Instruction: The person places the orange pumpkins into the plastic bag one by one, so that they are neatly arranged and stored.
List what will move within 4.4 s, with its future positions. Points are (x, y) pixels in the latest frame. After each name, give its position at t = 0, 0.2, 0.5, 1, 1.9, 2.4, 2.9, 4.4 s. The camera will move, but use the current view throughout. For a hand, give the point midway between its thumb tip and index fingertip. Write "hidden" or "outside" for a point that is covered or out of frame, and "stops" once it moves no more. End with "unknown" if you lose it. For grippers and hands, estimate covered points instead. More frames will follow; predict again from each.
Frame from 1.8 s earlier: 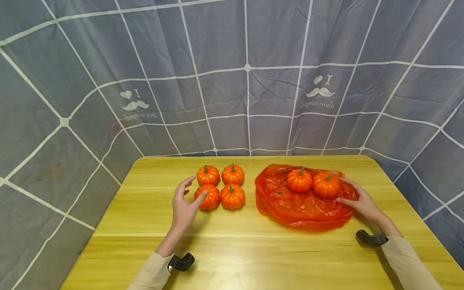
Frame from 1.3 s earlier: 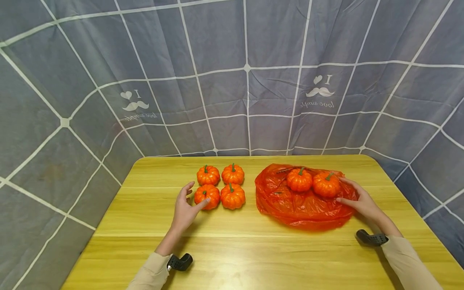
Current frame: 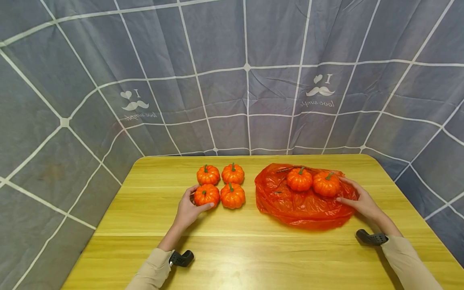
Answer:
small orange pumpkin: (207, 197) (206, 196) (207, 197) (207, 197) (203, 197) (205, 193) (216, 190) (271, 186)
left hand: (203, 194) (203, 195) (203, 196) (203, 196) (198, 195) (201, 191) (212, 188) (267, 182)

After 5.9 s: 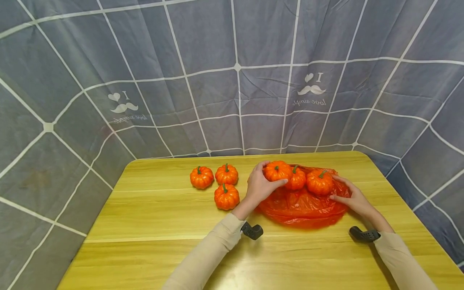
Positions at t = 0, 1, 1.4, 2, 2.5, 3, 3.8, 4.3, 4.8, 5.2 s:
small orange pumpkin: (278, 173) (270, 175) (269, 177) stops
left hand: (276, 171) (268, 173) (267, 175) (267, 180) (265, 180) (265, 179) (265, 175) (256, 177) (245, 180) (233, 184)

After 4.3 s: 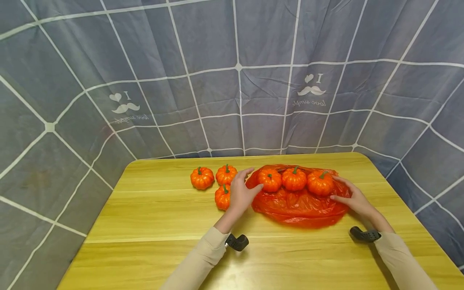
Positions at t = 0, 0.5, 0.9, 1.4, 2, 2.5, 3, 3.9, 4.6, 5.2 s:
small orange pumpkin: (225, 197) (225, 197) (225, 197) (225, 197) (225, 197) (227, 197) (227, 197) (228, 198) (233, 198) (247, 197)
left hand: (257, 177) (245, 180) (233, 184) (221, 190) (221, 196) (223, 195) (224, 196) (225, 196) (230, 196) (244, 196)

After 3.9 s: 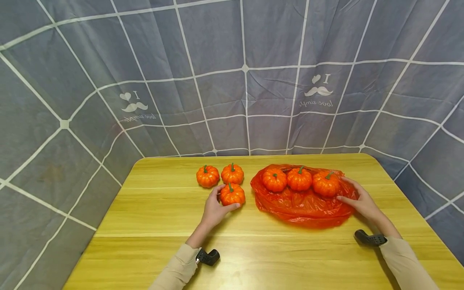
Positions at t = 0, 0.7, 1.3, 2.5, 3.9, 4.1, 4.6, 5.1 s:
small orange pumpkin: (233, 196) (237, 195) (252, 195) (294, 190) (324, 194) (324, 196) (326, 202) (327, 204)
left hand: (230, 195) (235, 195) (249, 194) (291, 189) (323, 194) (323, 196) (325, 202) (326, 205)

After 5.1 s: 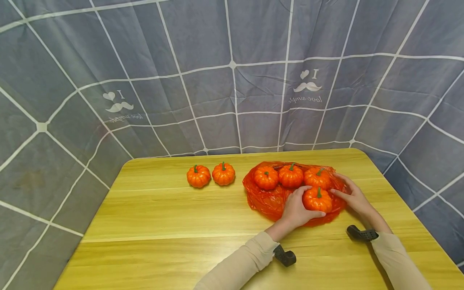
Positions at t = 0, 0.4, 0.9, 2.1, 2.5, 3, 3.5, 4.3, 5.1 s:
left hand: (317, 201) (316, 202) (318, 202) (316, 202) (312, 197) (298, 191) (270, 189) (230, 187) (192, 180)

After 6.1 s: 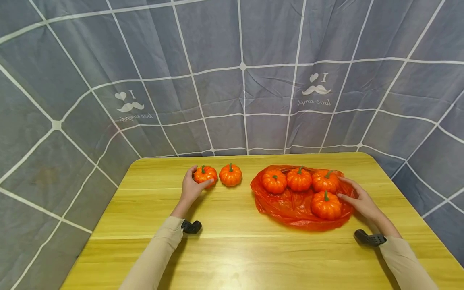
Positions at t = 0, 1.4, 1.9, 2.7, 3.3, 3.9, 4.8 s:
small orange pumpkin: (205, 176) (206, 177) (206, 179) (210, 184) (225, 184) (248, 184) (291, 189)
left hand: (202, 173) (202, 175) (202, 176) (206, 181) (222, 182) (247, 182) (289, 186)

